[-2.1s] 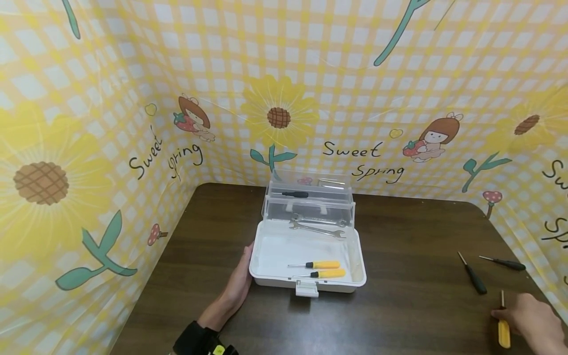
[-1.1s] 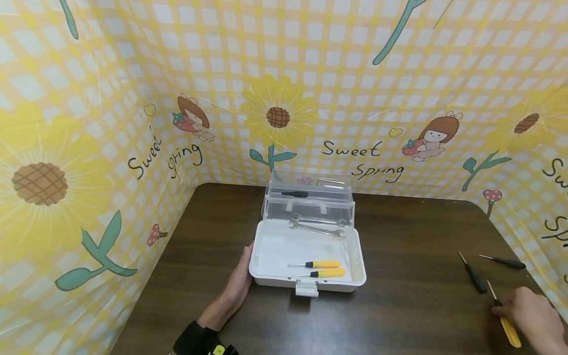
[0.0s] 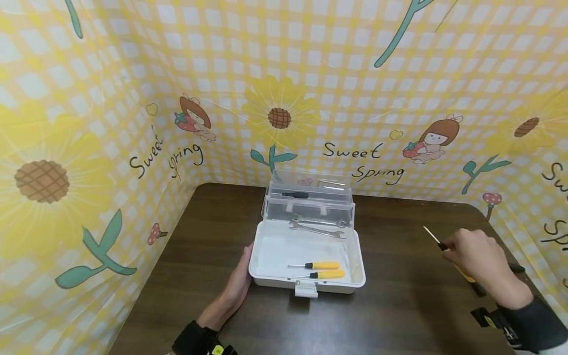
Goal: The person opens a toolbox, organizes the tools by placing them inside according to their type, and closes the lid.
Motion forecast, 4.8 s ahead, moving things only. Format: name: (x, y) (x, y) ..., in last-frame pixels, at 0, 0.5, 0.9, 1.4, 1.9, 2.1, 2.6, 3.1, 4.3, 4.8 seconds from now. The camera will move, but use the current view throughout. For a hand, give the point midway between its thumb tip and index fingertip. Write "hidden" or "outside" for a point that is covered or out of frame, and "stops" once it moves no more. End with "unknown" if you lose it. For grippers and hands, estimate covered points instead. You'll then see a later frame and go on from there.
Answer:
yellow-handled screwdriver: (451, 254) (399, 232) (368, 231) (335, 228) (307, 246) (304, 253) (306, 259) (305, 265) (313, 267) (317, 271)
right hand: (431, 252) (385, 237) (358, 233) (324, 230) (298, 248) (294, 254) (297, 259) (300, 263) (303, 264) (312, 265)

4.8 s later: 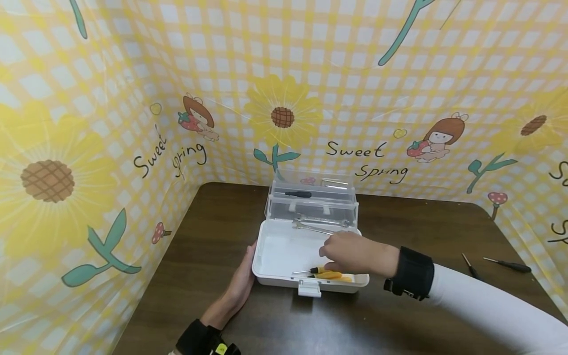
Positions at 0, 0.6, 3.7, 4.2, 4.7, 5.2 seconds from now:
black-handled screwdriver: (474, 271) hidden hidden hidden hidden (458, 255)
right hand: (315, 265) (346, 246) unknown

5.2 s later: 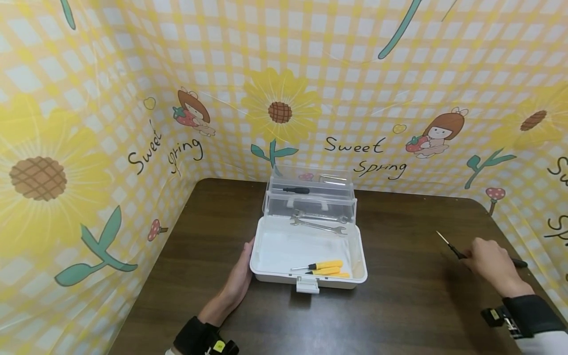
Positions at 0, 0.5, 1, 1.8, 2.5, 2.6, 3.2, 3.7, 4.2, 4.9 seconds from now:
black-handled screwdriver: (456, 251) (440, 232) (422, 210) (384, 190) (354, 180) (350, 179) (333, 184) (328, 190) stops
right hand: (453, 261) (435, 241) (416, 218) (381, 196) (351, 184) (347, 183) (333, 188) (330, 192) (330, 194) (329, 189)

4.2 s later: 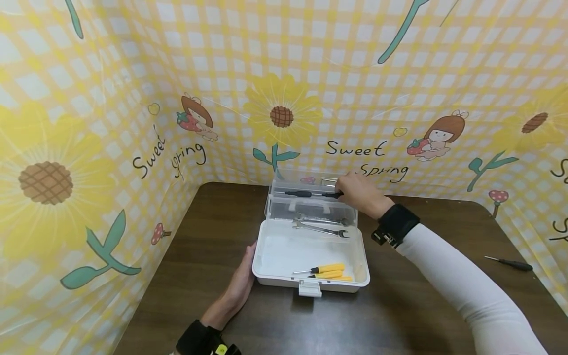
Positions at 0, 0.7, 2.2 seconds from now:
right hand: (331, 197) (331, 191) (397, 208)

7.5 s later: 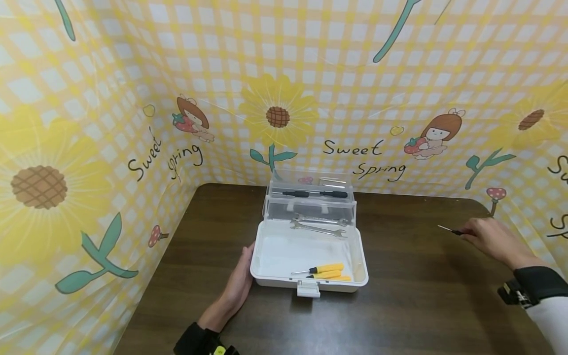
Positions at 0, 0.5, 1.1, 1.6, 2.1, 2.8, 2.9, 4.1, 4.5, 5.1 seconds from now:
black-handled screwdriver: (458, 233) (433, 223) (407, 209) (376, 196) (347, 189) (328, 193) stops
right hand: (447, 235) (422, 225) (396, 212) (367, 198) (338, 190) (318, 195) (318, 196) (320, 185) (347, 174) (350, 185)

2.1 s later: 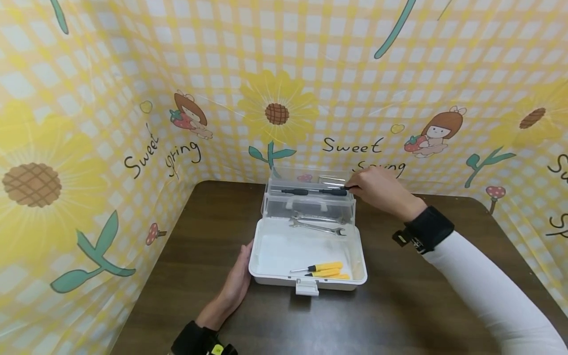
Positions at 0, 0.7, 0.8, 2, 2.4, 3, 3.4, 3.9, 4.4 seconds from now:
black-handled screwdriver: (346, 187) (327, 191) stops
right hand: (337, 189) (317, 194) (317, 194) (319, 183) (347, 172) (350, 183) (347, 187) (343, 187) (337, 184)

